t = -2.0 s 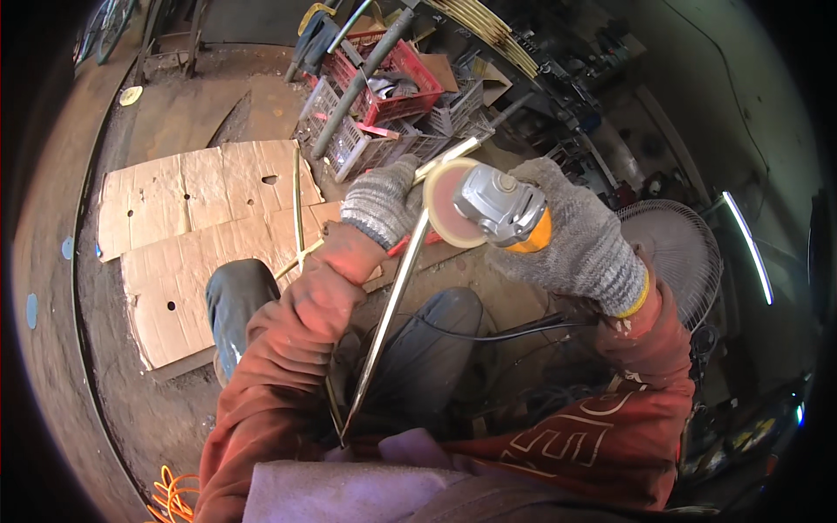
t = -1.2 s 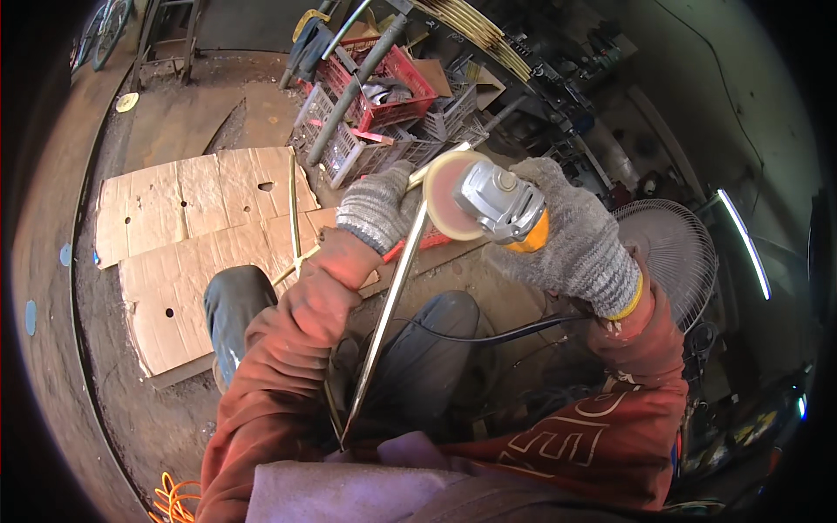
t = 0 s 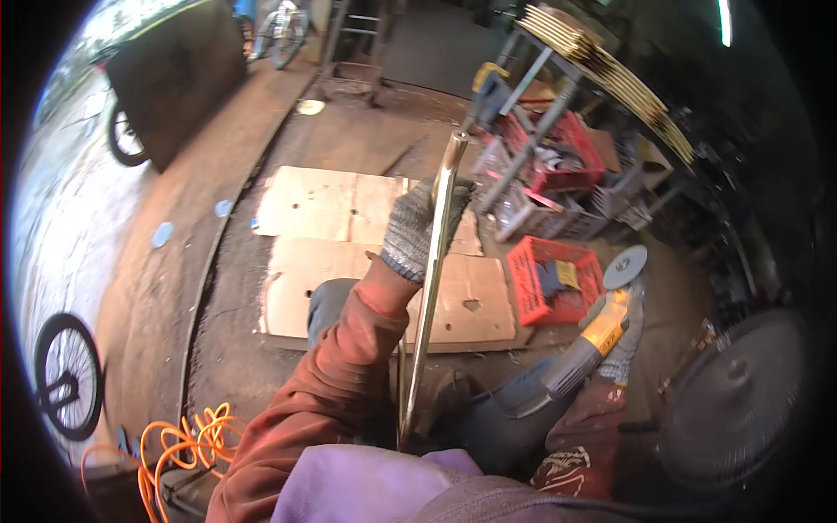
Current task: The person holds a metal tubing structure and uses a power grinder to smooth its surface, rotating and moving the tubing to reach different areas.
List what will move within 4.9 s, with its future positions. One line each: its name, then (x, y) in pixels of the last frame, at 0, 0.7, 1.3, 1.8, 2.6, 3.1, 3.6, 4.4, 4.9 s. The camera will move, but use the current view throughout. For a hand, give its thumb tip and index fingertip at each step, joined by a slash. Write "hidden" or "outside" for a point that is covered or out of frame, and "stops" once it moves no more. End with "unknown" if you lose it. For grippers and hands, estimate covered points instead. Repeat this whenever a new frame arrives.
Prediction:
brass-colored crossed metal tubing frame: (429, 275) (353, 279) (338, 267) (339, 263) (425, 177) (496, 285) (485, 299) (467, 300) (431, 292)
yellow and gray angle grinder: (604, 327) (563, 310) (564, 306) (568, 308) (557, 320) (568, 302) (577, 323) (569, 326) (552, 310)
left hand: (462, 199)/(464, 186) (291, 174)/(297, 175) (293, 180)/(296, 181) (215, 193)/(259, 163) (164, 225)/(166, 160) (312, 235)/(306, 187) (352, 251)/(357, 227) (356, 271)/(360, 255) (374, 309)/(367, 300)
right hand: (639, 292)/(606, 302) (590, 289)/(574, 286) (582, 284)/(568, 282) (591, 288)/(577, 288) (586, 292)/(570, 291) (600, 271)/(593, 268) (598, 296)/(596, 293) (591, 294)/(587, 289) (572, 276)/(574, 273)

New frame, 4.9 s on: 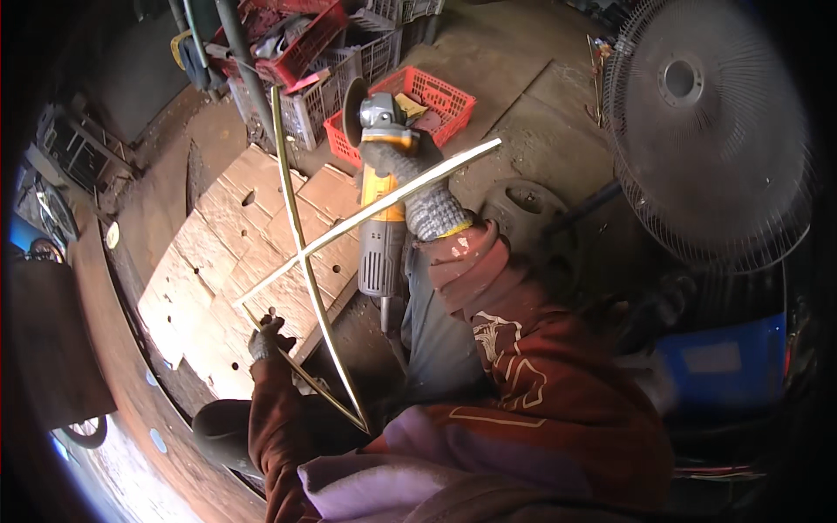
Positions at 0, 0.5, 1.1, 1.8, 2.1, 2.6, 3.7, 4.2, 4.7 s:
brass-colored crossed metal tubing frame: (302, 255) (289, 253) (320, 253) (315, 252) (274, 257) (228, 288) (251, 283) (254, 284) (246, 284)
yellow and gray angle grinder: (382, 190) (373, 196) (378, 197) (368, 196) (401, 178) (401, 212) (294, 250) (304, 235) (308, 213)
left hand: (277, 321)/(269, 318) (282, 317)/(273, 314) (314, 323)/(303, 320) (333, 236)/(324, 229) (292, 231)/(286, 239) (241, 251)/(233, 263) (272, 245)/(268, 247) stops
right hand: (365, 140)/(372, 130) (348, 152)/(362, 138) (343, 164)/(350, 154) (347, 148)/(361, 132) (392, 134)/(396, 128) (386, 199)/(406, 131) (315, 298)/(272, 204) (319, 273)/(288, 187) (317, 254)/(298, 164)

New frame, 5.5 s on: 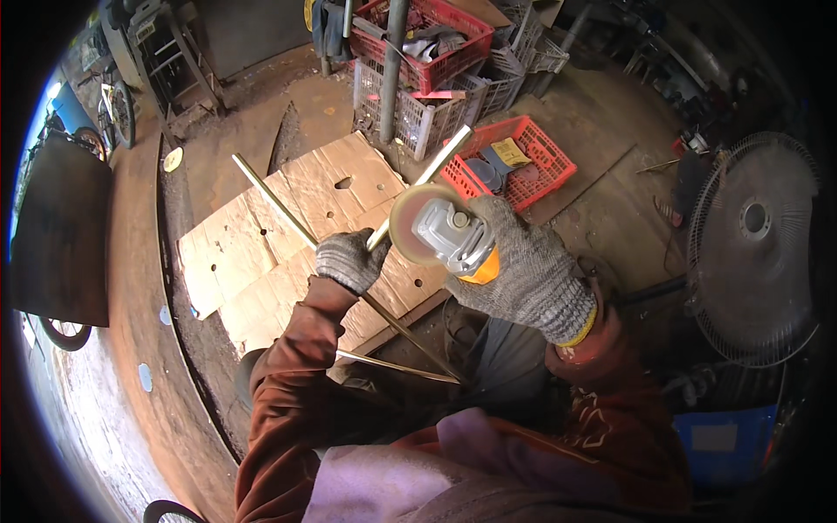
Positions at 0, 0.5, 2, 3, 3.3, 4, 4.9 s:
brass-colored crossed metal tubing frame: (345, 273) (331, 274) (332, 269) (330, 267) (330, 267) (319, 278) (317, 293)
yellow and gray angle grinder: (464, 245) (473, 238) (444, 197) (433, 196) (429, 200) (582, 238) (492, 286)
left hand: (391, 237)/(372, 243) (364, 230)/(349, 239) (361, 230)/(350, 235) (357, 225)/(346, 231) (356, 224)/(345, 231) (356, 236)/(346, 243) (361, 258)/(351, 259)
right hand: (462, 272)/(480, 198) (464, 277)/(481, 196) (430, 247)/(452, 162) (426, 239)/(446, 160) (429, 235)/(447, 160) (570, 204)/(572, 189) (475, 318)/(507, 244)

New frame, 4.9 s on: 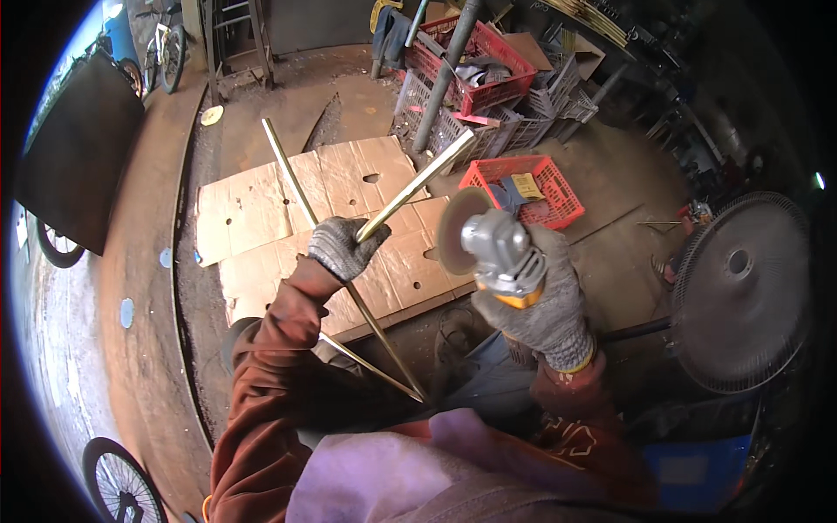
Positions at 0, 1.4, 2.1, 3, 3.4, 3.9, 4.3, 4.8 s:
yellow and gray angle grinder: (507, 265) (476, 235) (470, 233) (478, 229) (473, 235) (486, 225) (485, 223) (461, 240)
right hand: (489, 292)/(526, 232) (455, 273)/(492, 190) (454, 272)/(494, 188) (462, 267)/(501, 192) (466, 269)/(501, 193) (460, 265)/(503, 188) (465, 266)/(506, 191) (456, 268)/(493, 194)

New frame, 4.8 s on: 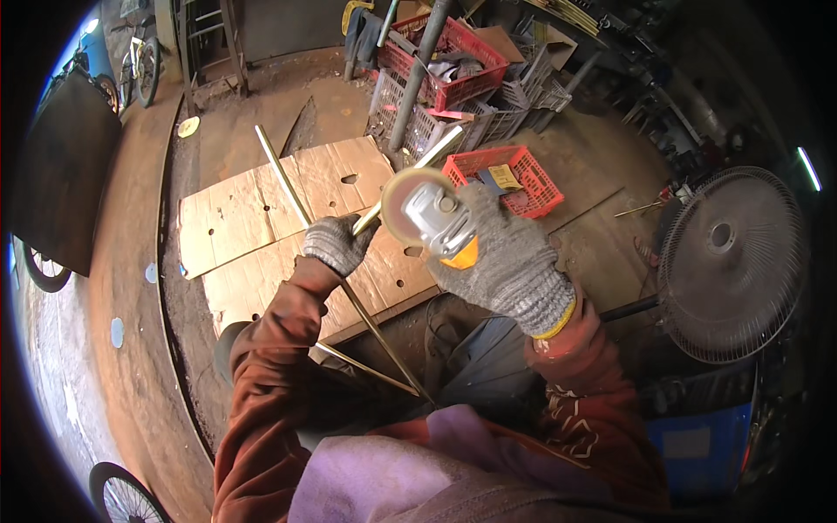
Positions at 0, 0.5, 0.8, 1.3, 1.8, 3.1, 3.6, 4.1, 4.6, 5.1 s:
brass-colored crossed metal tubing frame: (330, 259) (325, 261) (328, 258) (305, 236) (319, 171) (387, 261) (362, 254) (366, 246) (280, 220) (312, 219)
yellow and gray angle grinder: (446, 229) (442, 236) (464, 219) (563, 249) (572, 254) (589, 254) (569, 241) (513, 156) (523, 142) (432, 139)
left hand: (377, 225)/(360, 231) (374, 224)/(357, 233) (376, 224)/(363, 227) (335, 182)/(336, 198) (269, 103)/(281, 135) (392, 155)/(373, 199) (376, 158)/(357, 197) (349, 152)/(339, 190) (257, 137)/(258, 168) (326, 135)/(325, 161)
right hand: (443, 257)/(475, 182) (439, 265)/(466, 192) (450, 251)/(483, 182) (555, 216)/(568, 199) (599, 224)/(575, 228) (612, 236)/(597, 228) (588, 217)/(575, 211) (501, 146)/(514, 101) (521, 168)/(532, 119) (428, 180)/(426, 95)

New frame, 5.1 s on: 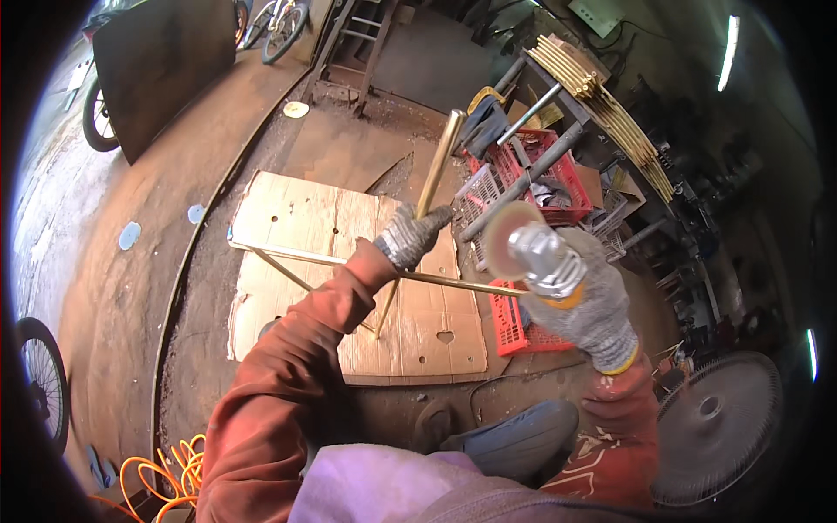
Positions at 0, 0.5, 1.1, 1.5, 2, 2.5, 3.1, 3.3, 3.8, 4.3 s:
brass-colored crossed metal tubing frame: (399, 273) (402, 276) (418, 274) (423, 275) (425, 275) (406, 265) (387, 226) (402, 230) (429, 275) (438, 282)
yellow and gray angle grinder: (551, 268) (506, 240) (538, 217) (543, 217) (540, 220) (603, 270) (569, 398) (586, 396) (586, 418) (588, 420)
left hand: (448, 210)/(436, 232) (451, 228)/(451, 224) (460, 224)/(451, 230) (467, 230)/(461, 231) (473, 227)/(462, 230) (452, 224)/(441, 236) (412, 193)/(405, 221) (418, 194)/(420, 218) (466, 242)/(443, 261) (474, 252)/(451, 273)
right hand: (530, 297)/(563, 234) (488, 272)/(516, 201) (512, 252)/(545, 189) (515, 251)/(551, 191) (518, 255)/(552, 196) (571, 280)/(612, 234) (603, 372)/(588, 369) (612, 380)/(588, 379) (621, 404)/(598, 398) (622, 410)/(594, 399)

